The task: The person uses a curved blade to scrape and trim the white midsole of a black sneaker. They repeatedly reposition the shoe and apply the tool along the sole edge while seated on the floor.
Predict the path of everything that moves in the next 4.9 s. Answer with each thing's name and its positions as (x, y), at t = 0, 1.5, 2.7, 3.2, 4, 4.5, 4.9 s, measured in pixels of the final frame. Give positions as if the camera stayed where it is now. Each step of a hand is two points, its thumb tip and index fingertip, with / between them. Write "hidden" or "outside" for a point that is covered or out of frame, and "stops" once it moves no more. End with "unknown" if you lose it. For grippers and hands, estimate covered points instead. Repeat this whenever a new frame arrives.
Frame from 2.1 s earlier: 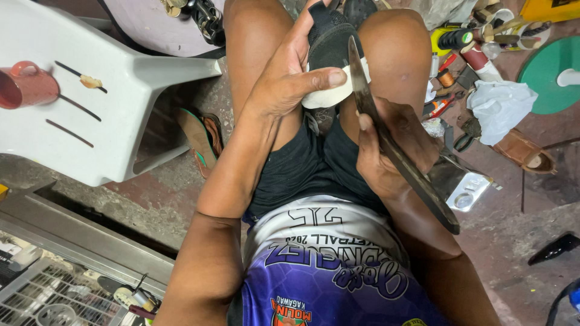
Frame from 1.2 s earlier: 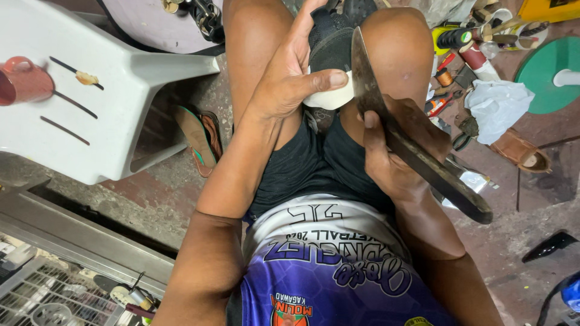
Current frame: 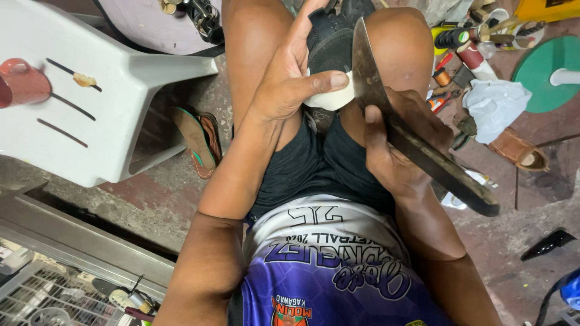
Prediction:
black sneaker with white midsole: (330, 58) (311, 37) (343, 37) (354, 43) (343, 42) stops
curved knife with long dark handle: (410, 140) (398, 98) (396, 87) (402, 75) (390, 78) stops
left hand: (342, 85)/(329, 1) (326, 79)/(284, 29) (303, 107)/(286, 83) (317, 108)/(323, 85) (306, 101)/(302, 94) (297, 98)/(289, 94) (298, 103)/(289, 95)
right hand: (370, 103)/(376, 97) (373, 100)/(354, 110) (349, 94)/(369, 101) (360, 81)/(371, 87) (348, 79)/(361, 93) (336, 83)/(356, 94) (335, 80)/(355, 97)

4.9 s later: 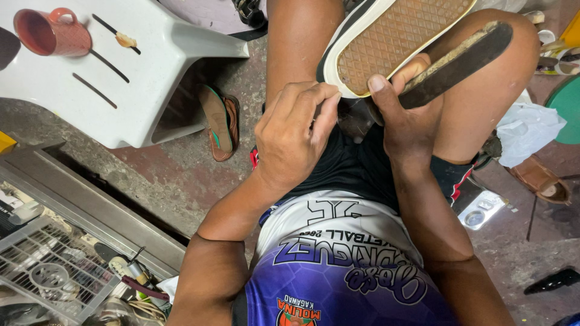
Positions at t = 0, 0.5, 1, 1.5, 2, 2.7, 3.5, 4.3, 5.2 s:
curved knife with long dark handle: (433, 81) (425, 83) (431, 76) (434, 70) (432, 76) (435, 72) (438, 73) (439, 68) (442, 63)
left hand: (335, 99)/(329, 89) (329, 93)/(321, 86) (330, 93)/(324, 85) (332, 88)/(324, 81) (335, 90)/(324, 85) (327, 89)/(319, 83) (339, 90)/(331, 83) (344, 93)/(332, 91) (320, 73)/(308, 73)
right hand: (374, 81)/(392, 101) (365, 83)/(387, 101) (369, 80)/(390, 98) (372, 78)/(391, 92) (369, 79)/(388, 96) (374, 81)/(394, 93) (378, 80)/(395, 89) (377, 77)/(395, 91) (371, 79)/(399, 87)

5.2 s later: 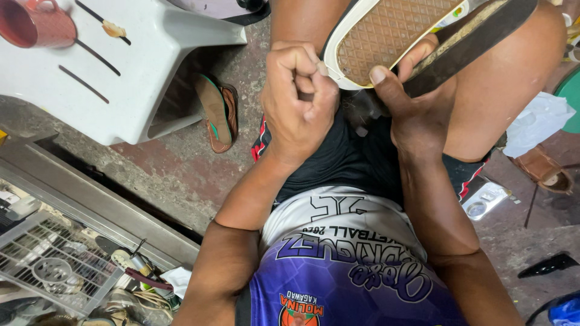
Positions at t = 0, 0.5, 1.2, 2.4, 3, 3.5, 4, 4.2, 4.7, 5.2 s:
black sneaker with white midsole: (388, 36) (387, 32) (375, 37) (376, 37) (357, 34) (356, 58) (356, 78) (362, 75) (365, 90) (410, 15)
curved knife with long dark handle: (449, 58) (457, 50) (436, 61) (439, 69) (456, 104) (397, 102) (388, 90) (380, 93) (435, 112) (472, 126)
thin white rubber strip: (330, 71) (334, 67) (317, 62) hidden hidden hidden hidden hidden hidden hidden
left hand: (322, 68)/(310, 67) (321, 72)/(314, 68) (299, 47)/(291, 45) (361, 89)/(338, 41) (357, 54)/(359, 8) (360, 62)/(366, 20) (379, 105)/(380, 35) (370, 117)/(388, 44) (377, 105)/(386, 59) (386, 57)/outside
right hand: (375, 74)/(404, 82) (389, 68)/(405, 81) (376, 84)/(406, 60) (416, 66)/(410, 38) (410, 102)/(406, 101) (382, 85)/(389, 79) (385, 112)/(403, 98) (408, 106)/(413, 96) (569, 89)/outside (520, 148)/(512, 146)

